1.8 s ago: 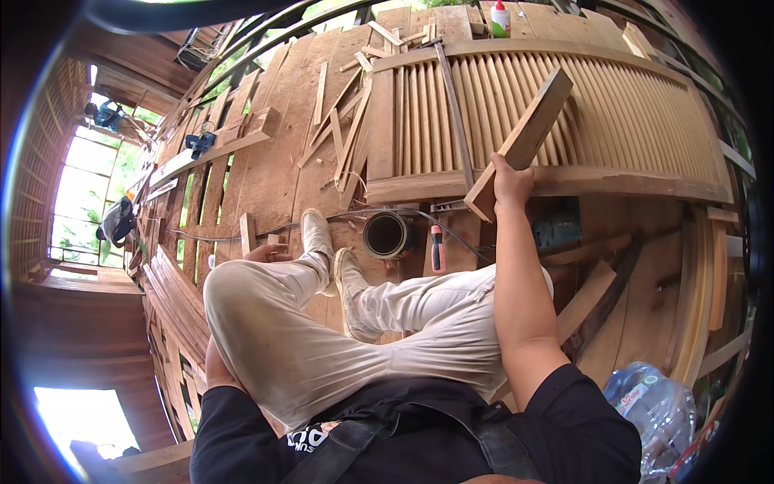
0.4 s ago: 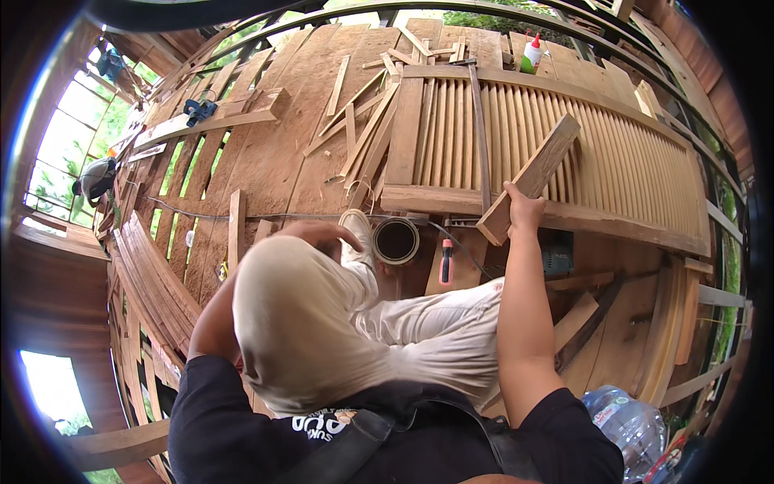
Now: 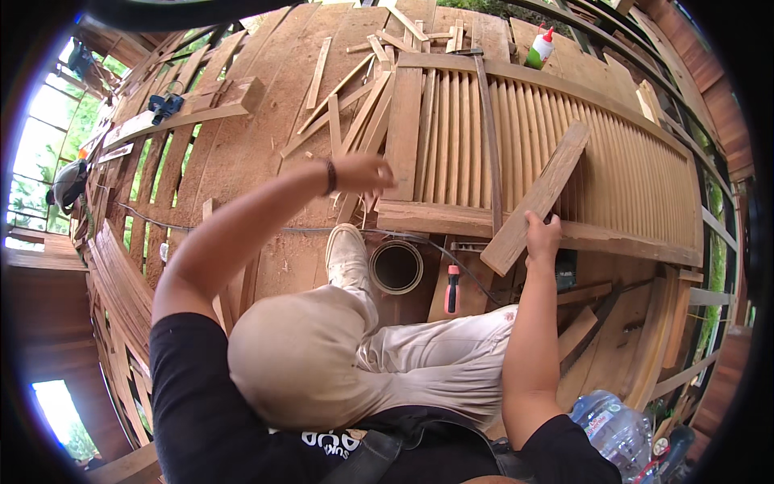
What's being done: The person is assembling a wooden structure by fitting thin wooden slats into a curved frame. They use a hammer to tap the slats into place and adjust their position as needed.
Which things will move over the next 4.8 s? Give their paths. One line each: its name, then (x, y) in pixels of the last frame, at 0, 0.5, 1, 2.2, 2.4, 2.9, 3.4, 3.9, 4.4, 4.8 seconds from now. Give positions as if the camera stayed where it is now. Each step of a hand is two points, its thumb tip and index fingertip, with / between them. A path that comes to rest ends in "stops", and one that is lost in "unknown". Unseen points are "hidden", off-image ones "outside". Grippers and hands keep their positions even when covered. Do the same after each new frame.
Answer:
thick wooden block: (537, 197) (544, 192) (558, 198) (544, 194) stops
left hand: (395, 188)/(389, 185) (363, 198)/(360, 204) unknown
right hand: (527, 210)/(541, 211) (525, 201)/(548, 202) (508, 199)/(527, 192) (475, 214)/(475, 210) (465, 216)/(463, 212) (459, 219)/(459, 219) (448, 224)/(449, 223) (441, 226)/(444, 224) stops

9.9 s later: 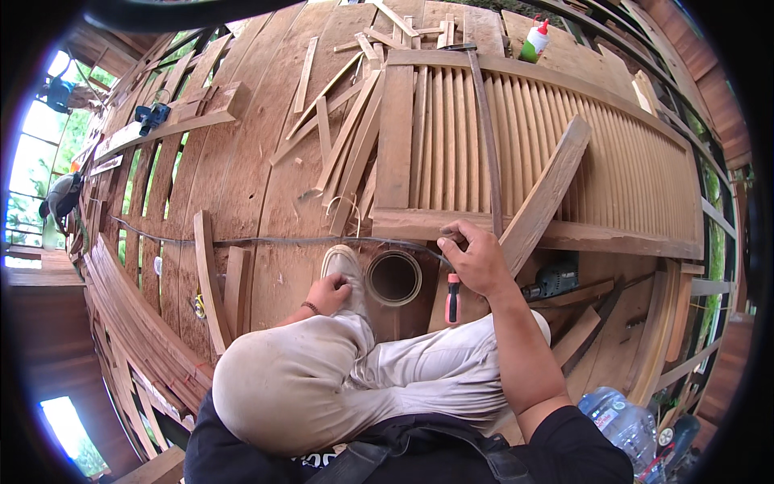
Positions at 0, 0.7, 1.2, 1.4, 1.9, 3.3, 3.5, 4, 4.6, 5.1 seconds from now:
red utility knife: hidden hidden hidden hidden hidden (444, 59) (439, 60) (429, 62) (427, 62) (453, 56)
left hand: (349, 286)/(346, 284) (350, 287)/(347, 285) (340, 286)/(338, 289) (334, 284)/(333, 286) (311, 261)/(309, 266) (432, 112)/(414, 84) (437, 119)/(427, 96) stops
right hand: (443, 241)/(447, 231) (484, 213)/(481, 214) (605, 260)/(604, 254) (574, 335)/(575, 333) (498, 364)/(499, 361) (444, 60)/(459, 57) (438, 59)/(453, 56) (429, 57)/(441, 48) (432, 53)/(438, 48) (447, 54)/(461, 51)

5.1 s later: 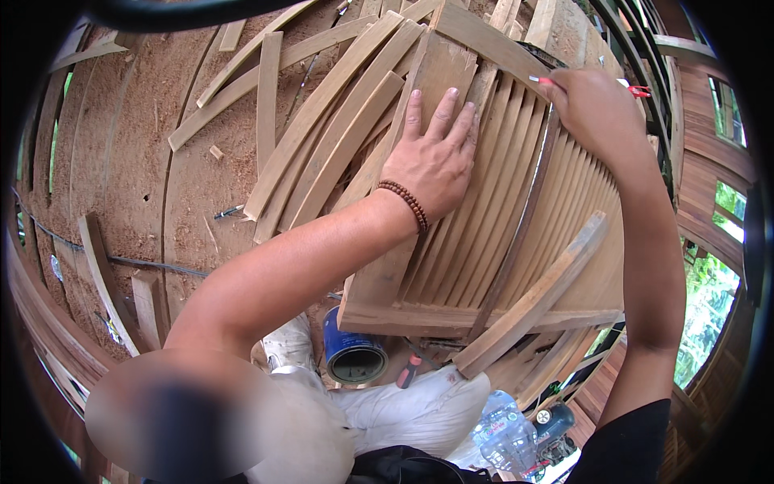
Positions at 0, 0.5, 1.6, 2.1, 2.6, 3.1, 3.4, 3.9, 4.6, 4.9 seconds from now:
red utility knife: (550, 83) (510, 59) (545, 70) (552, 187) (550, 201) stops
wide wooden end rail: (406, 167) (406, 167) (406, 167) (406, 167) (406, 167) (406, 167) (406, 167) (406, 167) (389, 164) (398, 162)
thin wooden slat: (435, 218) (435, 218) (435, 218) (435, 218) (440, 181) (437, 182) (435, 181) (434, 180) (428, 178) (429, 175)
left hand: (469, 159)/(472, 115) (469, 158)/(472, 117) (467, 156)/(471, 114) (471, 112)/(446, 37) (466, 107)/(436, 34) (464, 100)/(425, 22) (457, 94)/(428, 20) (454, 92)/(431, 21) (449, 58)/(404, 51) (454, 55)/(428, 68)
right hand: (548, 81)/(563, 84) (531, 48)/(536, 43) (544, 73)/(558, 62) (538, 173)/(550, 165) (478, 102)/(480, 87) (472, 95)/(476, 85) (468, 96)/(471, 85) (466, 95)/(467, 81) (457, 99)/(469, 80) (455, 101)/(471, 79)

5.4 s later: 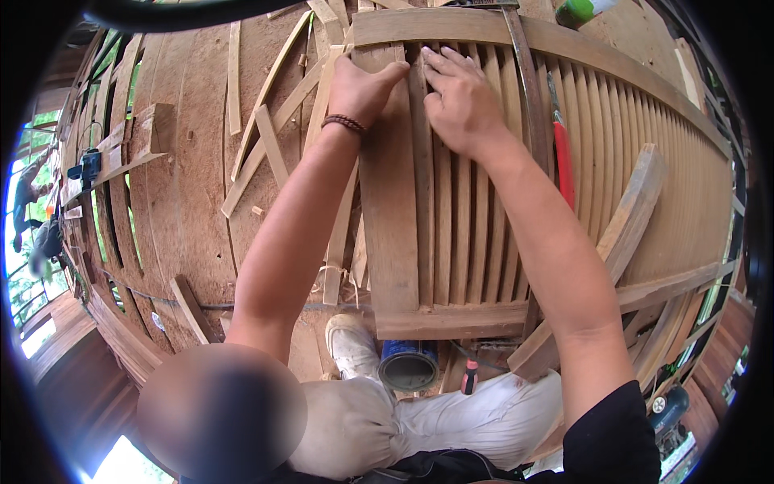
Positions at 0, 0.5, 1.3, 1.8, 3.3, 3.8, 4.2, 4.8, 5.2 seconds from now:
left hand: (412, 67)/(375, 61) (432, 86)/(337, 51) (435, 88)/(345, 56) (429, 87)/(339, 58) (392, 90)/(375, 107) (390, 90)/(371, 107) (398, 95)/(365, 113) (397, 97)/(370, 114) (399, 98)/(374, 113)
right hand: (433, 90)/(425, 65) (441, 81)/(428, 57) (446, 84)/(430, 63) (442, 93)/(427, 64) (442, 293)/(447, 262) (436, 298)/(442, 266) (420, 299)/(433, 257) (420, 301)/(430, 258) (424, 305)/(431, 257)

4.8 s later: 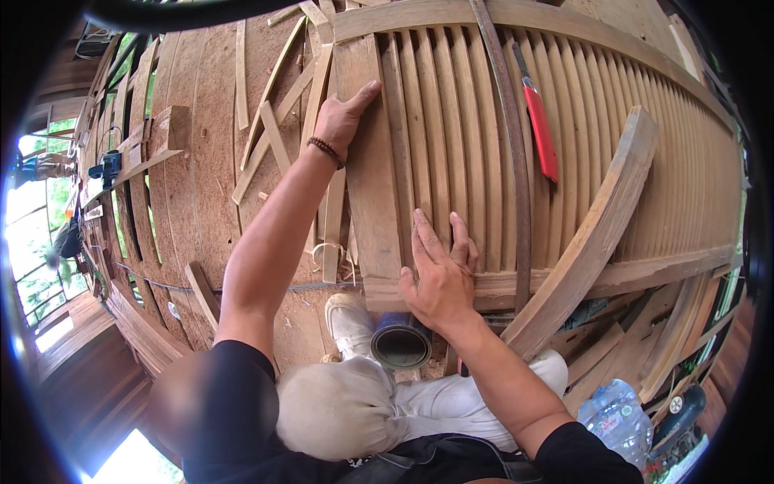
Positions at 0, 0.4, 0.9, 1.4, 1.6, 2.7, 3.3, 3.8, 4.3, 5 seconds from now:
left hand: (378, 83)/(362, 103) (380, 83)/(365, 101) (383, 86)/(365, 105) (375, 83)/(373, 107) (359, 70)/(364, 95) (364, 67)/(381, 87) (367, 70)/(377, 89) (380, 75)/(384, 87) (386, 76)/(373, 86) (415, 136)/(333, 110)
right hand: (410, 273)/(418, 230) (413, 277)/(419, 229) (412, 279)/(418, 232) (442, 253)/(442, 216) (427, 197)/(434, 151) (403, 96)/(407, 51) (406, 92)/(403, 54) (429, 95)/(410, 55) (423, 95)/(408, 56) (484, 263)/(495, 225)

